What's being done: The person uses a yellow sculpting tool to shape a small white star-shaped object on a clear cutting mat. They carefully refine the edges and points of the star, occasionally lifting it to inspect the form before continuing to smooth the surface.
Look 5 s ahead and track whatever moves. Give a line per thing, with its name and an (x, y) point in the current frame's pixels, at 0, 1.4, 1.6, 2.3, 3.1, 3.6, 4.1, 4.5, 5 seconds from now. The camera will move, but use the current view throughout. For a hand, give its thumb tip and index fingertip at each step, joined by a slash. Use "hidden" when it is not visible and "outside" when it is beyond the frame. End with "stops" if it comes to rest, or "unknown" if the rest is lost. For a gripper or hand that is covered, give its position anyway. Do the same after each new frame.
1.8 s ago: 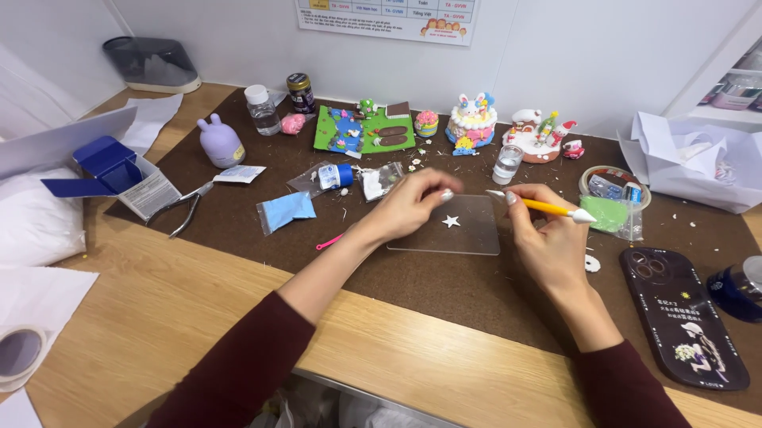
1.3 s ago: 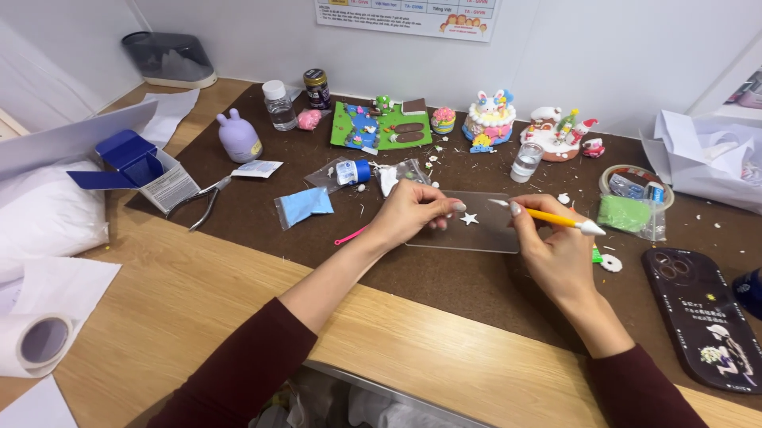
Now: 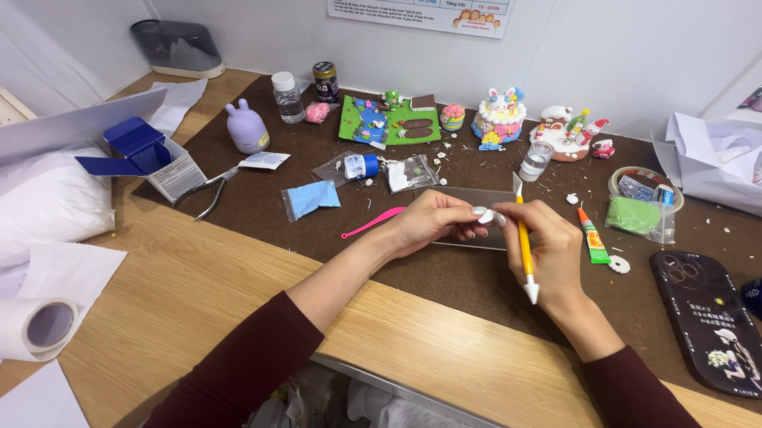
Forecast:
right hand: (505, 218)/(496, 209) (499, 226)/(497, 221) (498, 227)/(499, 224) (501, 221)/(497, 214) (504, 218)/(499, 214) (501, 221)/(496, 213) (492, 229)/(489, 208) (496, 222)/(492, 213) (502, 214)/(494, 204)

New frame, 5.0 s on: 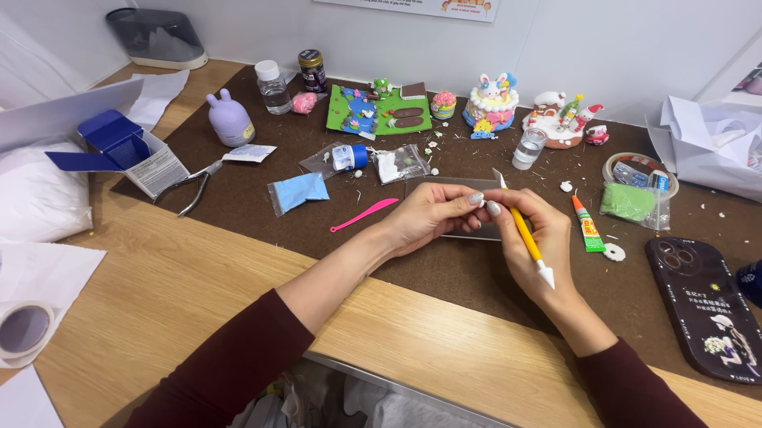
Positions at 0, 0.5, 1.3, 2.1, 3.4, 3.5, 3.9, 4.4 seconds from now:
yellow sculpting tool with white tips: (524, 232) (514, 233) (527, 229) (529, 226) (562, 215) (561, 216) (565, 214) (551, 214)
small white clay lump: (482, 203) (477, 204) (480, 200) (479, 206) (429, 188) (426, 186) (426, 186) hidden
left hand: (482, 197)/(492, 204) (480, 189)/(475, 213) (476, 197)/(484, 193) (478, 200)/(483, 182) (439, 181)/(436, 176) (434, 168)/(440, 158) (443, 148)/(443, 151) (461, 165)/(435, 195)
right hand: (494, 203)/(485, 193) (479, 219)/(475, 196) (498, 205)/(494, 197) (486, 212)/(498, 201) (531, 179)/(512, 196) (530, 180)/(512, 195) (531, 179)/(514, 192) (512, 195)/(509, 191)

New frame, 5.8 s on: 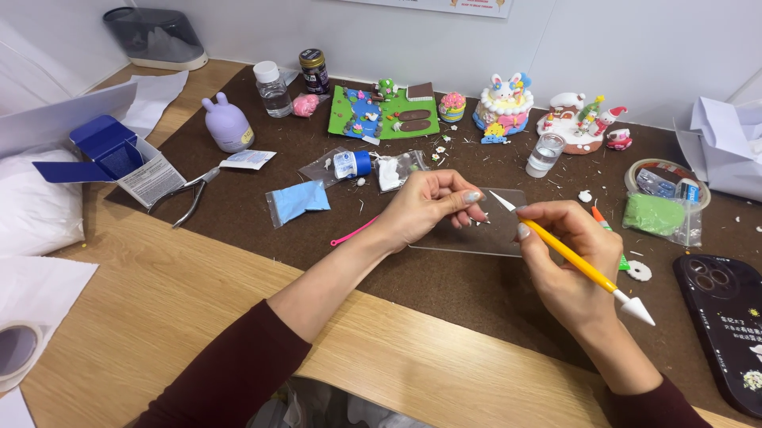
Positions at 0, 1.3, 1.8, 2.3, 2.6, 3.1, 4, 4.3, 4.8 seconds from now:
yellow sculpting tool with white tips: (569, 256) (552, 269) (526, 274) (559, 253) (579, 243) (564, 239) (592, 238) stops
left hand: (480, 194)/(483, 195) (479, 205)/(496, 196) (476, 195)/(477, 194) (471, 189)/(471, 196) (477, 210)/(470, 206) (478, 209)/(468, 217) (491, 236)/(478, 236) (491, 231)/(482, 232) (474, 220)/(490, 213)
right hand: (527, 228)/(522, 212) (514, 234)/(509, 233) (501, 242)/(494, 248) (534, 217)/(527, 220) (545, 217)/(535, 212) (524, 236)/(511, 230) (535, 225)/(529, 229) (535, 223)/(529, 228) (537, 221)/(530, 217)

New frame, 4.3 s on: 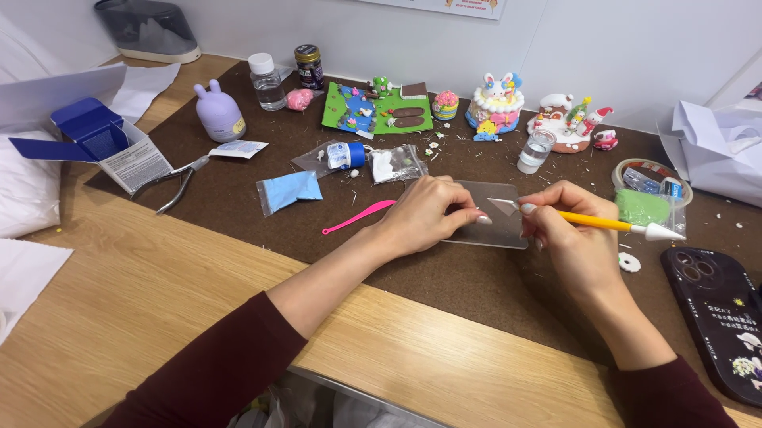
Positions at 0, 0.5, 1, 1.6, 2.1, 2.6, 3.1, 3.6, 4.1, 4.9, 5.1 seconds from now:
yellow sculpting tool with white tips: (588, 221) (591, 218) (588, 219) (590, 217) (590, 217) (591, 216) (592, 217) (590, 218) (585, 223) (565, 241) (566, 242)
thin white clay sliver: hidden hidden hidden hidden hidden hidden hidden (420, 208) (457, 208) (478, 186) (471, 191)
left hand: (486, 217)/(476, 220) (468, 208)/(484, 200) (464, 206)/(488, 194) (445, 206)/(487, 188) (445, 210)/(486, 195) (450, 206)/(489, 193) (444, 198)/(487, 178) (414, 215)/(416, 202) (453, 216)/(465, 197) (475, 196)/(486, 184) (468, 197)/(485, 182)

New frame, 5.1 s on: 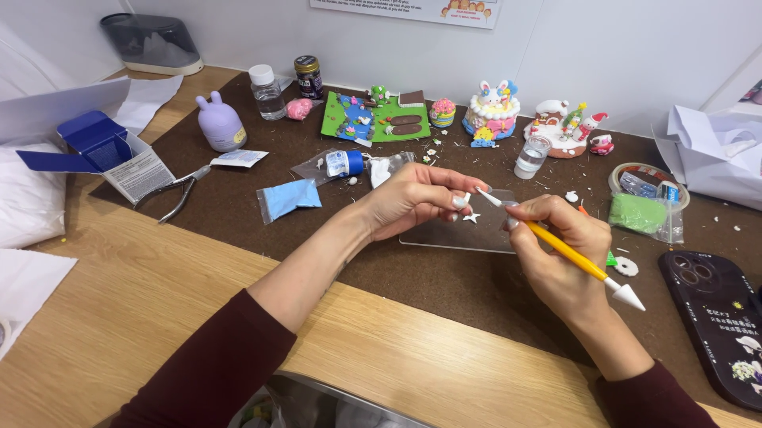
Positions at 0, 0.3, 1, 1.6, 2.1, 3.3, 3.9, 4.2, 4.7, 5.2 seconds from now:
yellow sculpting tool with white tips: (561, 247) (545, 252) (549, 240) (551, 240) (550, 239) (581, 230) (590, 227) (589, 227) (591, 226) (558, 230)
thin white clay sliver: (467, 197) (454, 205) (409, 237) stops
left hand: (464, 204)/(481, 188) (464, 193)/(481, 188) (459, 190)/(457, 193) (466, 196)/(471, 199) (472, 201)/(474, 205) (470, 187)/(470, 204) (465, 210)/(479, 202) (462, 215)/(484, 195) (462, 214)/(485, 197) (464, 222)/(469, 214)
right hand: (517, 217)/(511, 212) (506, 226)/(499, 221) (516, 217)/(511, 211) (517, 216)/(513, 209) (516, 217)/(513, 212) (526, 215)/(518, 208) (532, 210)/(526, 204) (532, 210)/(526, 204) (532, 210)/(526, 204) (520, 221)/(510, 211)

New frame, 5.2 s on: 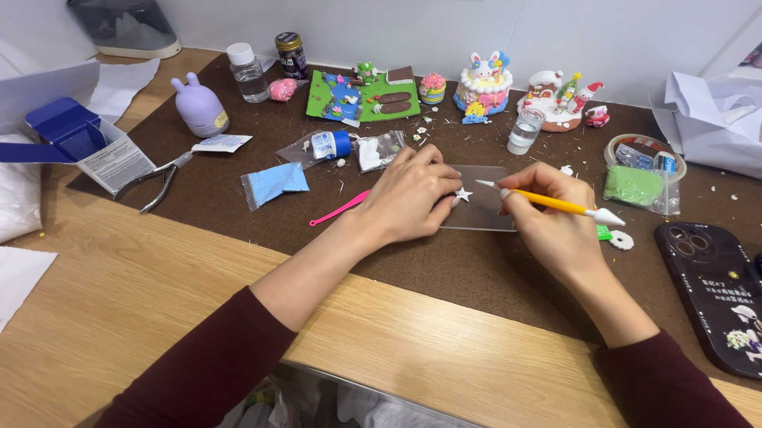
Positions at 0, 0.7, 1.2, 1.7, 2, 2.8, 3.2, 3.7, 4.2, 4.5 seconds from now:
yellow sculpting tool with white tips: (550, 202) (530, 207) (533, 206) (541, 204) (543, 203) (535, 206) (542, 207) (520, 222) (520, 223) (543, 209)
thin white clay sliver: (398, 216) (398, 216) (398, 216) (398, 216) (398, 216) (451, 192) (458, 193) (467, 195) (470, 193) hidden
left hand: (454, 199)/(459, 190) (453, 207)/(451, 205) (454, 209)/(456, 200) (437, 188)/(437, 184) (412, 199)/(405, 202) (450, 191)/(455, 191) (455, 165)/(451, 192) (480, 172)/(474, 204) (477, 173)/(471, 207) (441, 172)/(433, 185)
right hand: (511, 195)/(501, 185) (496, 206)/(488, 198) (498, 205)/(489, 196) (502, 200)/(494, 191) (503, 199)/(494, 191) (498, 187)/(485, 178) (501, 186)/(488, 178) (479, 200)/(475, 190) (489, 197)/(481, 195) (507, 188)/(502, 185)

